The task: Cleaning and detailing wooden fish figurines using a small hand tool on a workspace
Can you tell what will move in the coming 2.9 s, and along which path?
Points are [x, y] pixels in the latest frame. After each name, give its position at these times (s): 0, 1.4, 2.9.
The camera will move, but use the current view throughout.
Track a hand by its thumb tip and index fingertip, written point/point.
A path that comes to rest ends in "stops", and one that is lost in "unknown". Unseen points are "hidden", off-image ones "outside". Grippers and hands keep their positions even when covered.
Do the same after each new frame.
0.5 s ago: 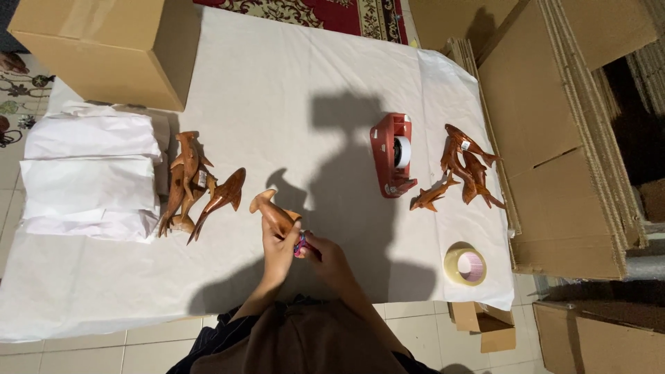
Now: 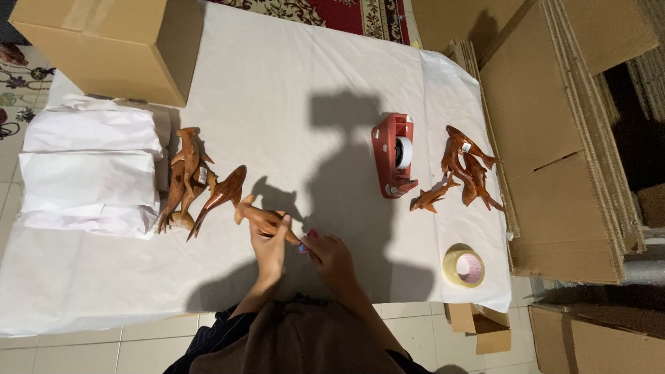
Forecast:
wooden hammerhead shark figurine: [267, 220] [295, 218] [298, 227]
small pink and blue cleaning tool: [308, 243] [316, 232] [305, 250]
left hand: [290, 213]/[270, 214] [292, 218]/[293, 202] [282, 214]/[310, 216]
right hand: [307, 250]/[303, 239] [317, 230]/[315, 243] [308, 251]/[307, 243]

